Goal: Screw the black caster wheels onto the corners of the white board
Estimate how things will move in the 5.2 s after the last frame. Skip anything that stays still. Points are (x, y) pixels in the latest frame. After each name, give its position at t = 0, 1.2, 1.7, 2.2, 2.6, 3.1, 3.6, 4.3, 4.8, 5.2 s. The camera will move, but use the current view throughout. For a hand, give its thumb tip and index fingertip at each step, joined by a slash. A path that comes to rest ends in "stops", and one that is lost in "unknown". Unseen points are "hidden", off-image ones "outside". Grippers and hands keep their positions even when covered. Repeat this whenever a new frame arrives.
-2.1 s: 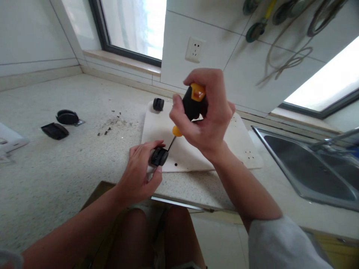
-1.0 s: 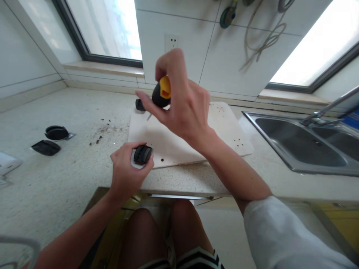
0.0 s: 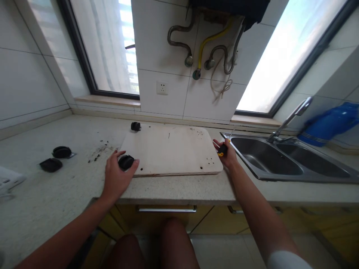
yellow and black screwdriver: (225, 146) (221, 147) (219, 147) (216, 145) stops
black caster wheel: (51, 165) hidden (105, 138) (201, 135) stops
black caster wheel: (126, 162) (116, 171) stops
white board: (171, 149) (170, 156) stops
left hand: (135, 159)/(125, 153) (79, 157)/(54, 164) (115, 138)/(111, 130) (200, 138)/(204, 127) (201, 138)/(200, 127) (201, 139)/(201, 131) stops
right hand: (222, 134)/(222, 144) (217, 137)/(216, 146) (215, 139)/(211, 140) (211, 140)/(208, 142) (211, 139)/(210, 147) stops

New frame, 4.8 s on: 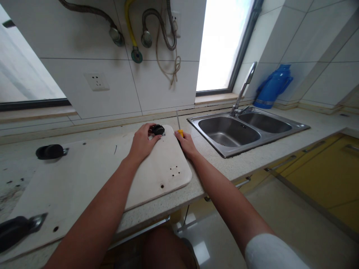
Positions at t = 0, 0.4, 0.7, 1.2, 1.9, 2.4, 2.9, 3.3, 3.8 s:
left hand: (161, 136)/(157, 126) (162, 136)/(156, 125) (162, 136)/(156, 125) (162, 137)/(157, 125) (164, 137)/(157, 125) (163, 137)/(156, 125) (164, 136)/(157, 125) (164, 136)/(156, 125) (151, 124)/(145, 119)

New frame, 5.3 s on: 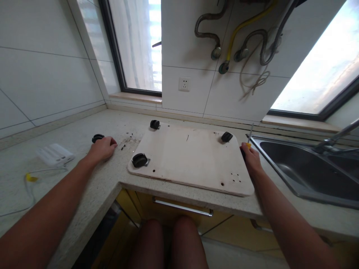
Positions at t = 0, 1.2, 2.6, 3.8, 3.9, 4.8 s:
yellow and black screwdriver: (248, 146) (188, 181) (191, 192) (259, 116) (260, 115) (266, 106)
left hand: (117, 146)/(115, 146) (162, 140)/(166, 127) (168, 150)/(175, 134) (187, 140)/(184, 139) (207, 143)/(201, 139) (230, 139)/(227, 133)
right hand: (240, 140)/(239, 150) (178, 182)/(191, 197) (178, 192)/(191, 209) (252, 122)/(261, 112) unknown

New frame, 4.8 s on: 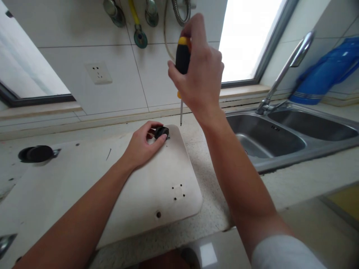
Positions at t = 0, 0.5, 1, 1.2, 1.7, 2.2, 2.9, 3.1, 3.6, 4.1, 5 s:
yellow and black screwdriver: (182, 75) (169, 85) (167, 88) (167, 87) (165, 88) (166, 87) (164, 88) (165, 88) (164, 88) (163, 89) (161, 91)
right hand: (172, 62)/(170, 42) (163, 73)/(161, 61) (162, 78)/(160, 65) (161, 78)/(159, 66) (160, 78)/(157, 66) (162, 77)/(158, 64) (165, 79)/(154, 63) (167, 81)/(154, 65) (168, 81)/(152, 64) (165, 82)/(150, 66) (165, 85)/(149, 71)

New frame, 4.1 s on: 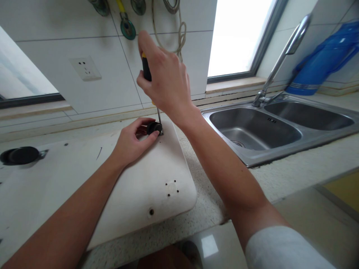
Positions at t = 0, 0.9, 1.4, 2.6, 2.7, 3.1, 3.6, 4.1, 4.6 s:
yellow and black screwdriver: (150, 81) (148, 83) (147, 83) (148, 88) (147, 89) (148, 88) (152, 89) (148, 88) (151, 88)
right hand: (152, 73)/(135, 56) (152, 76)/(133, 61) (149, 75)/(132, 62) (137, 65)/(129, 69) (128, 65)/(127, 64) (135, 66)/(131, 65) (136, 70)/(130, 58) (135, 70)/(118, 48) (132, 70)/(126, 64)

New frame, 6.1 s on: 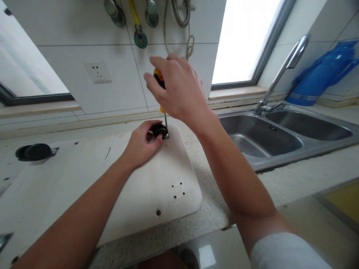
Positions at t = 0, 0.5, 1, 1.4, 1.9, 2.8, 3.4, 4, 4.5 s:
yellow and black screwdriver: (162, 95) (160, 95) (163, 95) (160, 95) (161, 95) (161, 95) (201, 140) stops
left hand: (162, 136)/(162, 123) (162, 136)/(162, 123) (161, 135)/(162, 123) (161, 135)/(162, 123) (161, 136)/(162, 123) (161, 136)/(162, 122) (163, 136)/(164, 124) (145, 132)/(148, 116) outside
right hand: (151, 73)/(149, 81) (147, 76)/(143, 74) (150, 77)/(151, 71) (147, 80)/(150, 78) (149, 81)/(142, 70) (147, 83)/(152, 71) (200, 142)/(211, 144) (201, 140)/(207, 141) (201, 138)/(208, 139)

